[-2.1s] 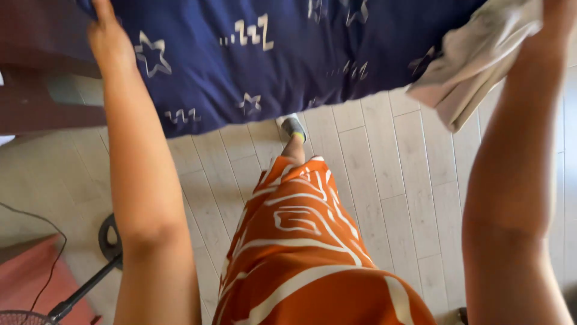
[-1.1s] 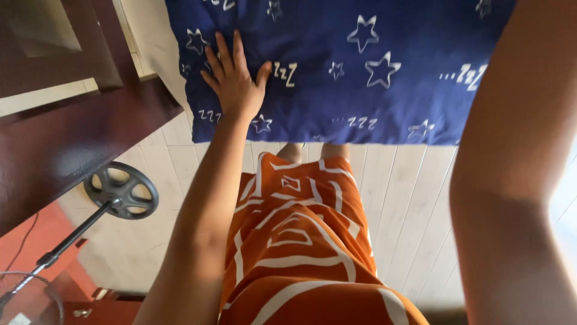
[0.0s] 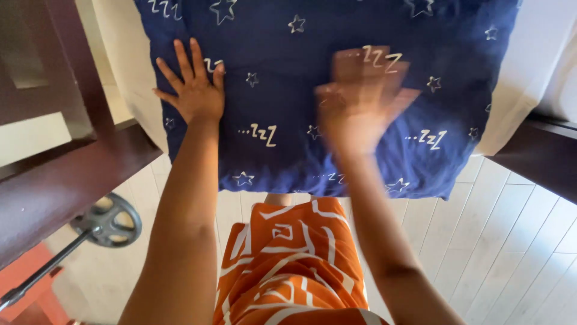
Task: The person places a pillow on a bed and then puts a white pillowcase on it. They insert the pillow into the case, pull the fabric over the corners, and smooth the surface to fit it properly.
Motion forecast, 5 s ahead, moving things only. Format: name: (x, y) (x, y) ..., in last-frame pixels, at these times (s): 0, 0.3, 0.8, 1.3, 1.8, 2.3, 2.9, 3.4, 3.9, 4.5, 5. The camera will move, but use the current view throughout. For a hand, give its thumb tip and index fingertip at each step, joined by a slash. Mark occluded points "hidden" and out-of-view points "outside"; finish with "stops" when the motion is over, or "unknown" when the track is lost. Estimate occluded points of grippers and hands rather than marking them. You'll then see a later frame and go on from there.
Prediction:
navy pillow with stars and Zzz print: (326, 86) (326, 86) (326, 86) (326, 86) (326, 86) (326, 86) (326, 86) (336, 110) (351, 30) (323, 99) (323, 99)
left hand: (223, 63)/(194, 39) (223, 67)/(194, 42) (438, 87)/(431, 44) (261, 19)/outside (414, 123)/(421, 93) (199, 111)/(175, 91) (214, 96)/(189, 79) (200, 66)/(178, 67) (127, 78)/(117, 49) (273, 128)/(249, 101) (265, 103)/(250, 73)
right hand: (330, 91)/(343, 66) (323, 81)/(345, 41) (435, 90)/(481, 74) (423, 84)/(473, 66) (430, 81)/(475, 69) (428, 83)/(478, 68) (389, 142)/(418, 123) (491, 97)/(504, 99) unknown

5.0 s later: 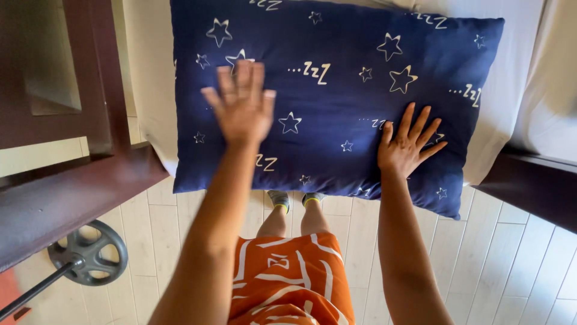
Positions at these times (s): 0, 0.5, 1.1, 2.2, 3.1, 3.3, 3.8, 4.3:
left hand: (275, 93)/(262, 65) (242, 83)/(222, 61) (407, 77)/(403, 39) (326, 110)/(327, 84) (208, 105)/(190, 90) (211, 109)/(193, 94) (434, 112)/(445, 84) (268, 20)/outside
right hand: (390, 121)/(416, 103) (288, 91)/(294, 55) (421, 63)/(447, 42) (414, 57)/(446, 35) (376, 136)/(400, 118) (399, 137)/(429, 123) (403, 140)/(436, 126) (416, 109)/(443, 89)

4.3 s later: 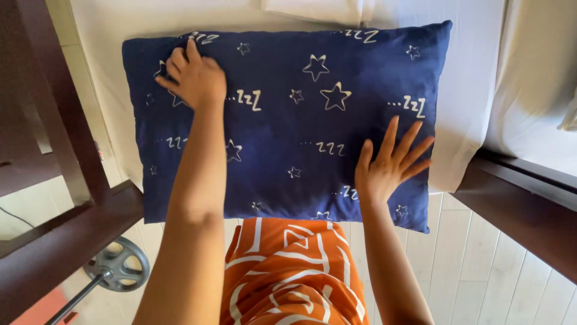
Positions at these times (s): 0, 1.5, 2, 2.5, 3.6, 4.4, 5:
white pillowcase: (316, 9) (296, 122) (242, 160) (198, 220) (198, 220) (198, 220) (212, 196)
left hand: (209, 60)/(191, 41) (331, 174)/(299, 103) (82, 135)/(93, 118) (188, 226)/(189, 194) (169, 135)/(151, 115) (338, 152)/(319, 121) (176, 134)/(141, 109)
right hand: (369, 144)/(396, 121) (331, 125)/(320, 125) (437, 119)/(434, 113) (317, 220)/(315, 200) (209, 167)/(204, 141) (338, 123)/(364, 95) (341, 137)/(361, 117)

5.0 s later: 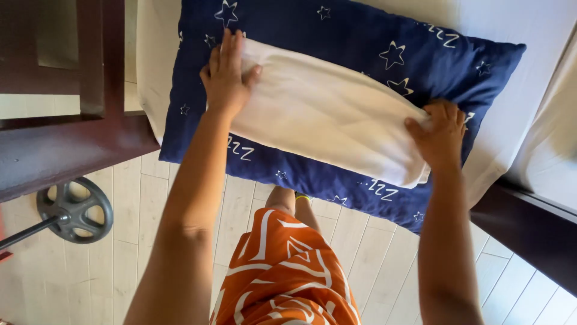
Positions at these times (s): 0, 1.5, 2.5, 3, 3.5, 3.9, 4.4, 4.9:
white pillowcase: (326, 110) (314, 86) (314, 86) (317, 84) (331, 51) (323, 60) stops
left hand: (258, 67)/(237, 29) (348, 86)/(345, 53) (318, 83)/(310, 48) (217, 100)/(227, 81) (218, 16)/(221, 9) (211, 61)/(193, 52) (413, 117)/(407, 74) (259, 45)/(245, 14)
right hand: (412, 115)/(432, 103) (388, 87)/(412, 63) (397, 88)/(423, 66) (393, 148)/(402, 113) (545, 33)/(554, 10) (426, 111)/(441, 110) (398, 96)/(418, 72) (398, 101)/(418, 79)

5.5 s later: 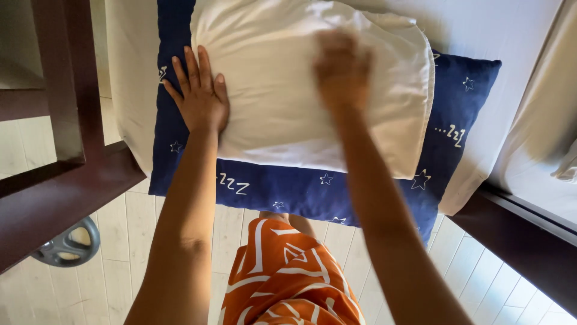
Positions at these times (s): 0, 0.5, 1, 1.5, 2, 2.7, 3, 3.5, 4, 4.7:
white pillowcase: (314, 88) (314, 88) (314, 88) (332, 84) (321, 95) (309, 107) (307, 108) (313, 124) stops
left hand: (219, 76)/(202, 49) (398, 95)/(396, 64) (243, 22)/(220, 7) (235, 11)/outside unknown
right hand: (312, 67)/(319, 37) (404, 77)/(424, 56) (408, 73)/(440, 55) (445, 34)/(455, 31) unknown

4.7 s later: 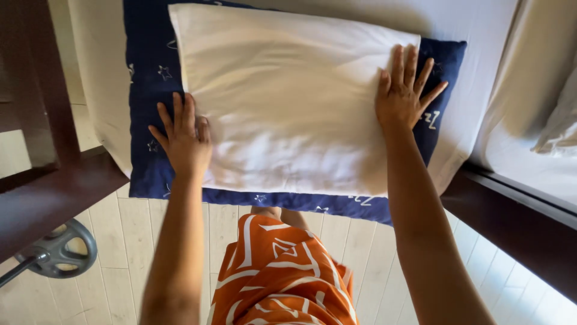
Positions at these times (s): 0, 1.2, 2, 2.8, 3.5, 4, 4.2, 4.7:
white pillowcase: (296, 104) (296, 104) (296, 104) (296, 104) (295, 113) (320, 102) stops
left hand: (204, 119)/(184, 96) (233, 35)/(217, 8) (340, 98)/(341, 67) (211, 101)/(190, 73) (180, 171)/(157, 142) (380, 126)/(379, 101) (403, 146)/(405, 116) (224, 88)/(201, 65)
right hand: (379, 71)/(398, 46) (262, 90)/(264, 58) (383, 67)/(405, 42) (299, 155)/(306, 128) (413, 178)/(416, 178) (393, 128)/(408, 109) (383, 126)/(405, 105) (380, 132)/(396, 108)

